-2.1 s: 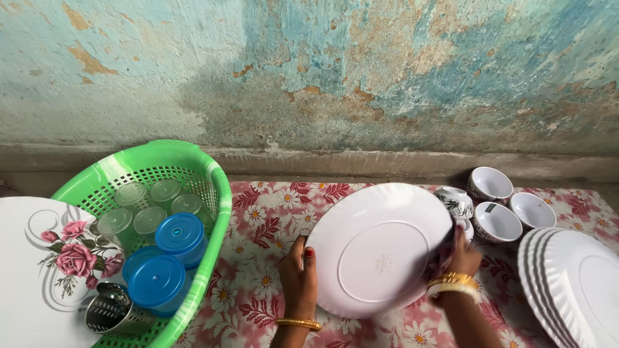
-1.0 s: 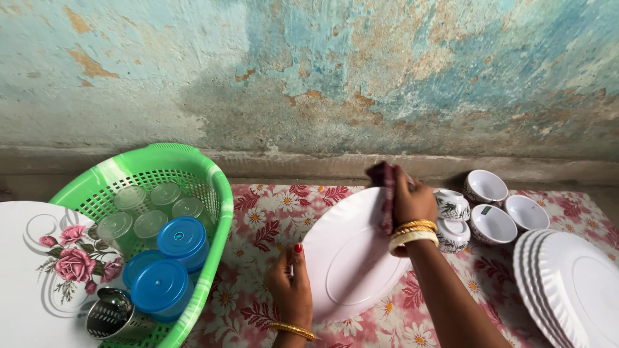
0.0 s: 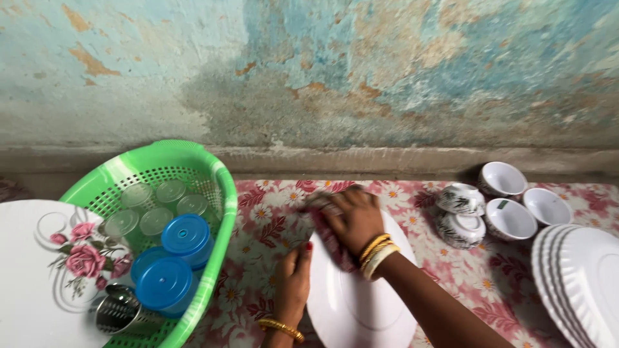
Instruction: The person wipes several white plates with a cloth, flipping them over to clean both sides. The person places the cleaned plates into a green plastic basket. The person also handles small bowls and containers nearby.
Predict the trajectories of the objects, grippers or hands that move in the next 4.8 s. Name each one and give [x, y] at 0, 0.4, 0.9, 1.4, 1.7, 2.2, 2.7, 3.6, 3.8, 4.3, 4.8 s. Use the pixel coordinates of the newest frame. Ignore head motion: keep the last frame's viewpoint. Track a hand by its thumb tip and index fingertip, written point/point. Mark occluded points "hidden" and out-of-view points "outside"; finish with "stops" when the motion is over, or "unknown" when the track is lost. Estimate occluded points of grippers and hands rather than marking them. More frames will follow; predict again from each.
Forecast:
maroon checked cloth: [332, 227] [400, 260] [336, 268] [383, 251] [379, 285] [348, 227] [336, 290] [363, 231] [386, 252] [337, 274] [372, 239]
left hand: [309, 245]/[310, 264] [303, 236]/[313, 251] [293, 237]/[319, 241] [298, 238]/[300, 240] [282, 236]/[310, 239] [283, 236]/[294, 238] [278, 237]/[302, 235] [280, 236]/[302, 235] [280, 236]/[311, 231] [279, 236]/[312, 235] [283, 237]/[298, 240]
right hand: [325, 215]/[327, 196] [397, 265]/[418, 242] [325, 286]/[334, 247] [376, 251]/[395, 226] [368, 299]/[390, 270] [337, 227]/[357, 202] [337, 331]/[326, 291] [353, 231]/[369, 207] [379, 254]/[397, 232] [328, 295]/[340, 253] [362, 242]/[379, 218]

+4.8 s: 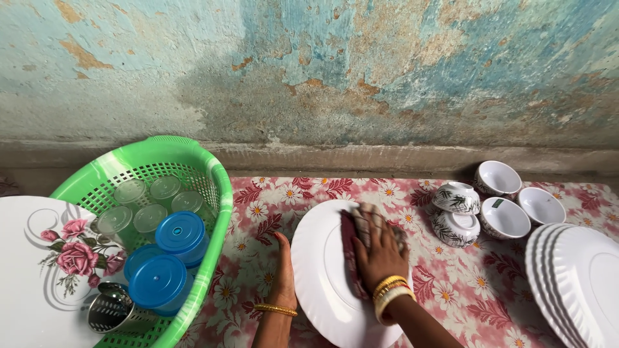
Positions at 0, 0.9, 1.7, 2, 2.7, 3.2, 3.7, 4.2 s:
white plate with pink roses: [350, 276] [349, 282] [346, 283] [345, 283] [347, 280] [352, 277] [346, 277] [370, 268]
maroon checked cloth: [366, 237] [348, 252] [360, 239] [355, 268] [373, 261] [332, 261] [377, 233] [438, 279]
left hand: [276, 235]/[291, 238] [296, 251]/[285, 239] [294, 243]/[281, 252] [291, 243]/[277, 244] [292, 237]/[285, 244] [299, 234]/[289, 241] [298, 232]/[291, 245] [283, 240]/[293, 246]
right hand: [356, 241]/[373, 216] [340, 256]/[355, 226] [354, 241]/[375, 219] [345, 278]/[365, 249] [368, 263]/[390, 241] [307, 278]/[313, 239] [380, 228]/[403, 217] [453, 266]/[443, 268]

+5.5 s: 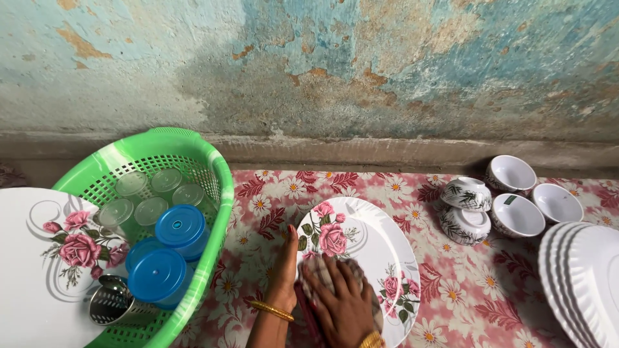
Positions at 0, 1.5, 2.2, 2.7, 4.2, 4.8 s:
white plate with pink roses: [356, 275] [339, 208] [249, 109] [23, 213] [40, 275] [71, 263]
maroon checked cloth: [329, 285] [430, 310] [430, 310] hidden hidden hidden
left hand: [290, 228]/[296, 231] [243, 238]/[246, 218] [211, 246]/[159, 237] [188, 243]/[136, 239] [200, 232]/[178, 221] [250, 237]/[247, 220]
right hand: [315, 303]/[308, 270] [419, 274]/[417, 261] [305, 115]/[301, 83] outside outside [220, 176]/[215, 139]

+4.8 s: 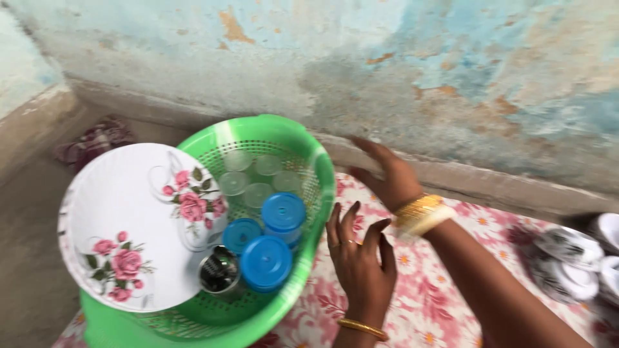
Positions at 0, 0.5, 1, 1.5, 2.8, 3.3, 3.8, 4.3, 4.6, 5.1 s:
white plate with pink roses: outside outside outside outside outside outside outside outside [613, 292] [499, 332]
left hand: [383, 238]/[385, 222] [410, 255]/[404, 240] [414, 274]/[410, 260] [429, 304]/[425, 289] outside outside outside outside [569, 336]/[550, 308] [453, 292]/[447, 288]
right hand: [352, 174]/[355, 138] outside/[531, 328] outside outside outside outside outside outside outside outside

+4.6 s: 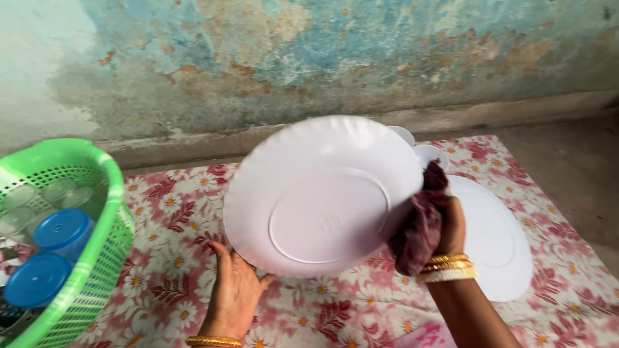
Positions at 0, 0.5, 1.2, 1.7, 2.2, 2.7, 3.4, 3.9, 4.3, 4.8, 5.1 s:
white plate with pink roses: [324, 196] [287, 257] [242, 237] [234, 235] [242, 239] [236, 242] [242, 242] stops
maroon checked cloth: [420, 224] [374, 248] [218, 228] [284, 228] [221, 242] [277, 222] [218, 233] [278, 222] [250, 251] [237, 232] [259, 230]
left hand: [213, 242]/[255, 226] [209, 243]/[229, 241] [172, 229]/[198, 227] [168, 221]/[188, 225] [171, 237]/[193, 239] [169, 234]/[188, 239] [168, 241]/[183, 238] [166, 241]/[183, 244] [167, 239]/[180, 242] [171, 244]/[181, 250] [170, 244]/[185, 246]
right hand: [438, 194]/[423, 197] [382, 215]/[377, 197] [198, 239]/[200, 205] [262, 228]/[275, 203] [188, 258]/[192, 224] [260, 219]/[261, 194] [182, 242]/[183, 212] [246, 218]/[257, 195] [212, 262]/[226, 227] [197, 239]/[209, 208] [227, 226]/[243, 201]

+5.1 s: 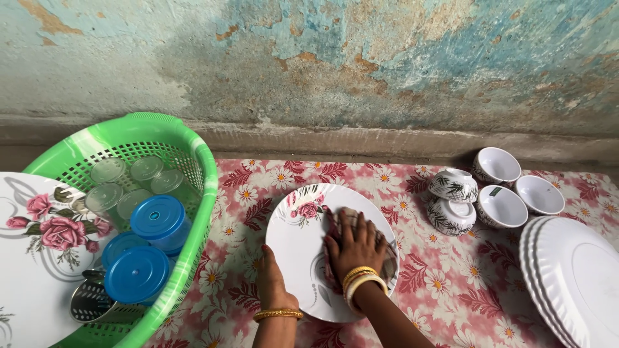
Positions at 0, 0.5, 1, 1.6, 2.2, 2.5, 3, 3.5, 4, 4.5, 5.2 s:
maroon checked cloth: [350, 242] [344, 288] [360, 292] [354, 287] [331, 274] [452, 247] [415, 245] [379, 237] [335, 209] [337, 276] [344, 252]
left hand: [264, 247]/[272, 248] [269, 243]/[272, 245] [269, 244]/[268, 250] [274, 246]/[275, 248] [269, 249]/[272, 248] [271, 245]/[274, 243] [274, 246]/[275, 245] [272, 242]/[278, 247] [270, 243]/[279, 247] [270, 239]/[278, 241] [275, 237]/[280, 239]
right hand: [328, 236]/[345, 210] [352, 262]/[356, 244] [427, 272]/[478, 261] [383, 274]/[397, 255] [343, 304]/[342, 285] [444, 266]/[461, 260] [414, 269]/[418, 253] [385, 248]/[386, 242] [331, 231]/[340, 201] [347, 299]/[345, 287] [362, 250]/[377, 218]

